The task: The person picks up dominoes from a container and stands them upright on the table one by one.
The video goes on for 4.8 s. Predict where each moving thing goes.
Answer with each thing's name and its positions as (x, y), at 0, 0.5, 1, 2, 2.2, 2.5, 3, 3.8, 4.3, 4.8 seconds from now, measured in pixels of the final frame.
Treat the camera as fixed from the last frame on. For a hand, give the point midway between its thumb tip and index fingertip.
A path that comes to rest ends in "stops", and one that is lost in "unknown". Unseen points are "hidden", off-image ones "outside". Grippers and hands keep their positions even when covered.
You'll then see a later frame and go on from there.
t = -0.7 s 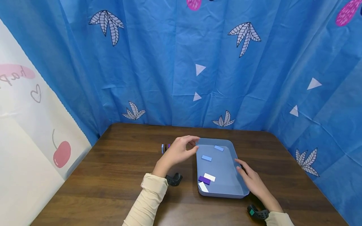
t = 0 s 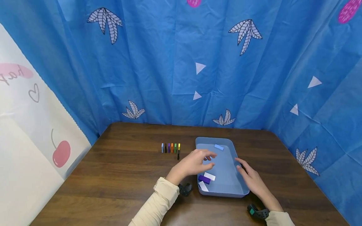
left hand: (216, 163) (222, 177) (221, 183) (219, 182) (218, 182) (215, 180) (216, 177) stops

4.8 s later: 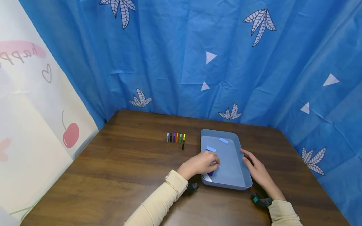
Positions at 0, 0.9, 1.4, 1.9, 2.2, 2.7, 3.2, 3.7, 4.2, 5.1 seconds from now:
white domino: hidden (213, 160) (210, 158) (206, 153) (202, 149) (195, 145) (189, 142) (184, 139) (180, 139) (178, 141)
left hand: (219, 167) (218, 161) (215, 156) (210, 151) (207, 148) (198, 142) (192, 139) (186, 136) (181, 135) (179, 138)

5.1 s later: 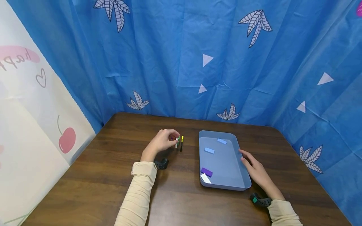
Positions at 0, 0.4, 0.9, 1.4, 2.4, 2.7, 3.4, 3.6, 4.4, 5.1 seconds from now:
left hand: (178, 140) (178, 142) (179, 144) (179, 145) (179, 146) (179, 146) (179, 144) (181, 142) (191, 138) (204, 145)

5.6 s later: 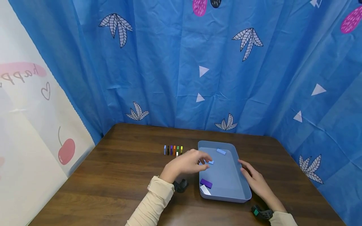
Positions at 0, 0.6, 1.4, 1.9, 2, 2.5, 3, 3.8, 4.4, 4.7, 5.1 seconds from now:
left hand: (210, 166) (212, 171) (214, 179) (213, 183) (213, 183) (212, 186) (211, 187) (210, 192) stops

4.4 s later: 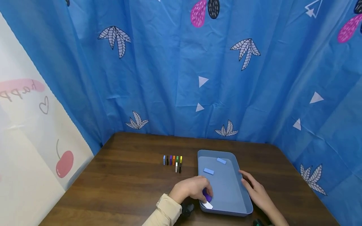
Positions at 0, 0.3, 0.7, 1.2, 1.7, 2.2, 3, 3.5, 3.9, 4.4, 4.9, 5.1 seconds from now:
purple domino: (207, 196) (208, 197) (209, 199) (210, 198) (212, 197) (210, 198) (209, 197) (210, 197) (209, 191) (207, 183) (201, 177) (200, 177)
left hand: (209, 204) (209, 204) (208, 203) (208, 201) (208, 201) (208, 202) (211, 202) (210, 203) (210, 197) (209, 190) (201, 183) (201, 183)

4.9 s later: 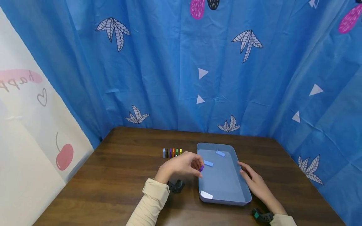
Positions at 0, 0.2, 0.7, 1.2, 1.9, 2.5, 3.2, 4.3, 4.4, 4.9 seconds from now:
purple domino: (201, 169) (200, 169) (195, 163) (185, 157) (179, 155) (172, 155) (172, 155) (171, 157) stops
left hand: (202, 175) (202, 175) (198, 166) (187, 162) (179, 158) (172, 158) (172, 158) (171, 160) stops

